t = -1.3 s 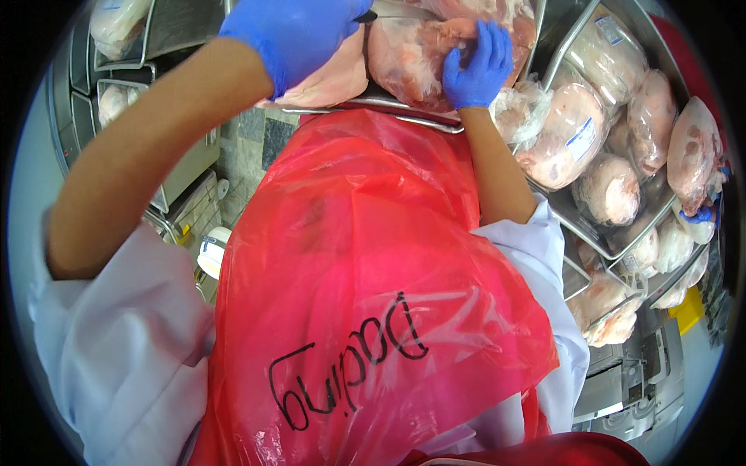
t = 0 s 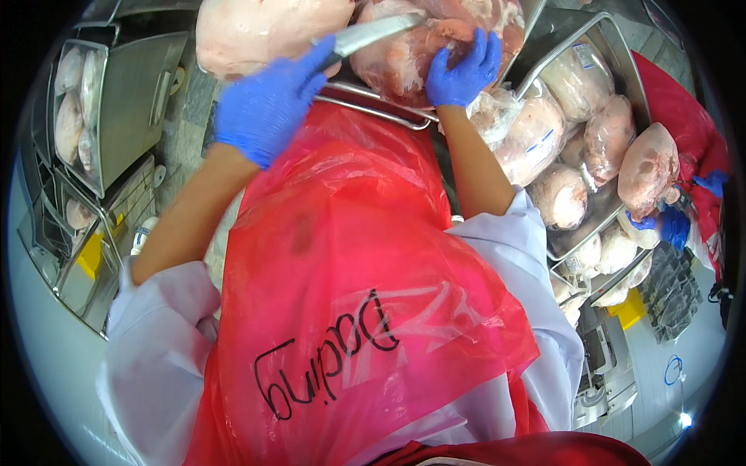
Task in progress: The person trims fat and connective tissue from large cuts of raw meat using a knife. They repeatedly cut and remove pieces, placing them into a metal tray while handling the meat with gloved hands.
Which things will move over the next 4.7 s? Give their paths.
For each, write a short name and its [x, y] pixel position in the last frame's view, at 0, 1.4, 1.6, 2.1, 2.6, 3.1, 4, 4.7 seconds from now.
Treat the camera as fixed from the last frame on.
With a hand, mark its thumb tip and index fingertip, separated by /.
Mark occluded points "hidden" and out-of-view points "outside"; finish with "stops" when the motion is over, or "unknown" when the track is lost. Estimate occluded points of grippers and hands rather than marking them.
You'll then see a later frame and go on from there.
large black-handled knife: [356, 38] hidden [374, 2] [367, 40] [366, 54] [330, 56] [373, 58] [362, 36]
large skinless red meat cut: [429, 41] [426, 39] [434, 41] [436, 46] [431, 48] [425, 54] [434, 47] [476, 53]
left hand: [317, 79]/[327, 43] outside [351, 12]/[351, 1] [341, 67]/[326, 75] [349, 80]/[334, 82] [331, 76]/[315, 70] [362, 80]/[346, 82] [341, 68]/[322, 65]
right hand: [443, 48]/[483, 30] [435, 49]/[479, 33] [443, 50]/[485, 36] [445, 51]/[490, 37] [445, 57]/[489, 39] [447, 52]/[487, 31] [441, 58]/[486, 39] [475, 366]/[490, 382]

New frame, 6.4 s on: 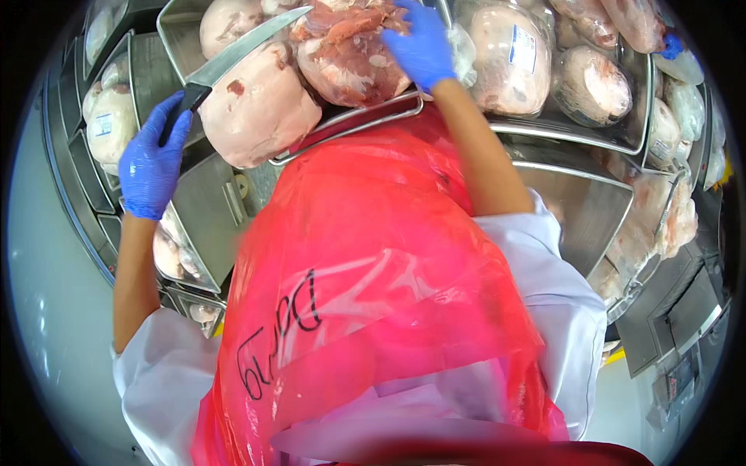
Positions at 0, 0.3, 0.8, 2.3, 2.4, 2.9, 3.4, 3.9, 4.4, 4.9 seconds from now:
large black-handled knife: [224, 62] [219, 15] hidden hidden hidden hidden hidden [223, 67] [249, 65] [281, 70]
left hand: [190, 122]/[181, 104] [173, 53]/[173, 30] outside outside outside outside unknown
right hand: [394, 36]/[405, 11] [345, 51]/[353, 39] [352, 74]/[354, 55] [332, 80]/[345, 62] [333, 82]/[346, 64] [338, 84]/[352, 65] [346, 74]/[360, 52] [357, 23]/[361, 6] [357, 5]/outside [361, 5]/[365, 1]

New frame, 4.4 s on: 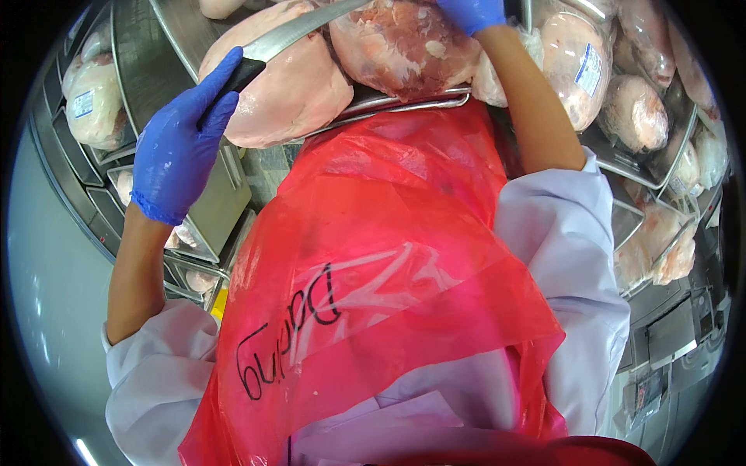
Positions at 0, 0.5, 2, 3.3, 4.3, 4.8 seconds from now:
large black-handled knife: [274, 41] [315, 44] [329, 70] [349, 64] hidden hidden
large skinless red meat cut: [404, 37] [407, 33] [408, 23] [405, 17] [403, 20] [405, 38]
left hand: [233, 95]/[236, 54] [296, 100]/[291, 66] [330, 124]/[312, 95] [363, 109]/[329, 90] [193, 23]/outside [238, 87]/[221, 64]

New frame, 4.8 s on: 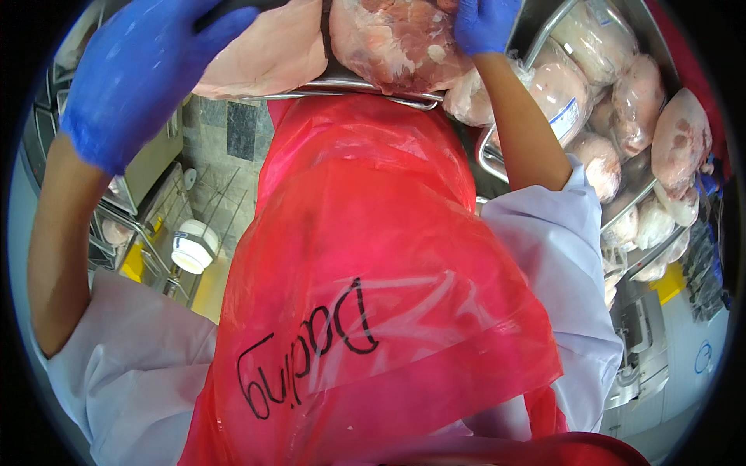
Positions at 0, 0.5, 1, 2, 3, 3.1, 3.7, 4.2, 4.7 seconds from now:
large black-handled knife: hidden [325, 34] [341, 41] [357, 41] [350, 29] [359, 10] [346, 27] hidden hidden
large skinless red meat cut: [402, 33] [402, 26] [406, 31] [407, 24] [409, 22] [413, 20] [401, 27] [393, 18] [393, 18]
left hand: [227, 24]/outside [310, 81]/[289, 67] [338, 83]/[315, 82] [352, 75]/[332, 80] [343, 82]/[326, 80] [346, 64]/[329, 56] [321, 111]/[319, 103] outside unknown
right hand: outside outside outside outside outside outside outside [386, 19]/[458, 28] [385, 25]/[460, 31]

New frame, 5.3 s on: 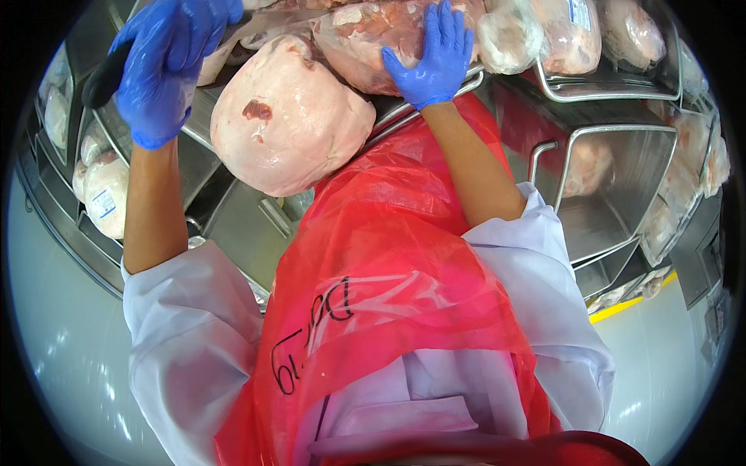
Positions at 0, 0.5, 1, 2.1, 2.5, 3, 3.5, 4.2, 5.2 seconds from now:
large black-handled knife: [111, 72] [197, 14] hidden [304, 9] [302, 3] [268, 37] [260, 58] [293, 37] [278, 1]
large skinless red meat cut: [379, 37] [379, 37] [379, 37] [379, 37] [379, 37] [384, 36] [397, 42] [390, 44] [399, 39]
left hand: [167, 48]/[179, 55] outside outside [220, 7]/[218, 31] [224, 1]/[249, 0] [176, 75]/[206, 50] [170, 115]/[185, 90] [243, 86]/[252, 41] [222, 8]/[225, 5]
right hand: [387, 48]/[436, 7] [387, 49]/[435, 8] [390, 48]/[438, 8] [395, 49]/[445, 12] [398, 50]/[446, 15] outside outside outside [451, 1]/outside

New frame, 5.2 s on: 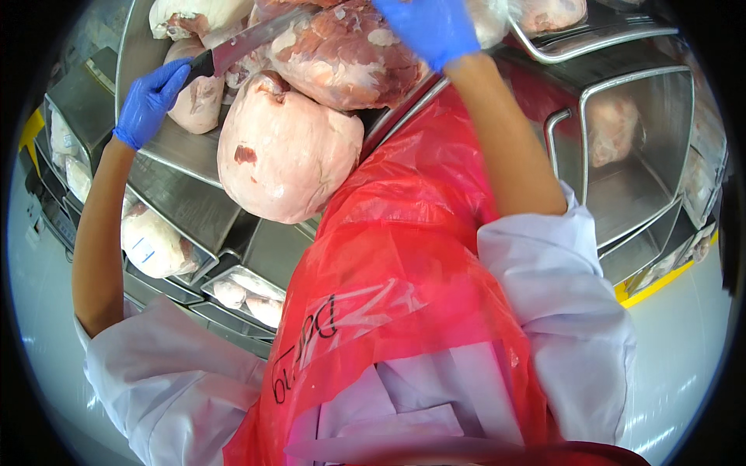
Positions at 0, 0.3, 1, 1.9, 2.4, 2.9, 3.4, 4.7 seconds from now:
large black-handled knife: [233, 49] [244, 44] [257, 28] [228, 117] [233, 114] [238, 99] [223, 104] hidden
left hand: [183, 75]/[187, 68] [202, 62]/[204, 58] [213, 46]/[214, 32] [189, 156]/[179, 162] [187, 153]/[176, 154] [190, 146]/[173, 144] [177, 154]/[158, 154] [231, 138]/[218, 108]
right hand: outside outside [346, 12]/outside outside/[348, 5] outside outside [445, 71]/[443, 60] [413, 18]/[434, 8]

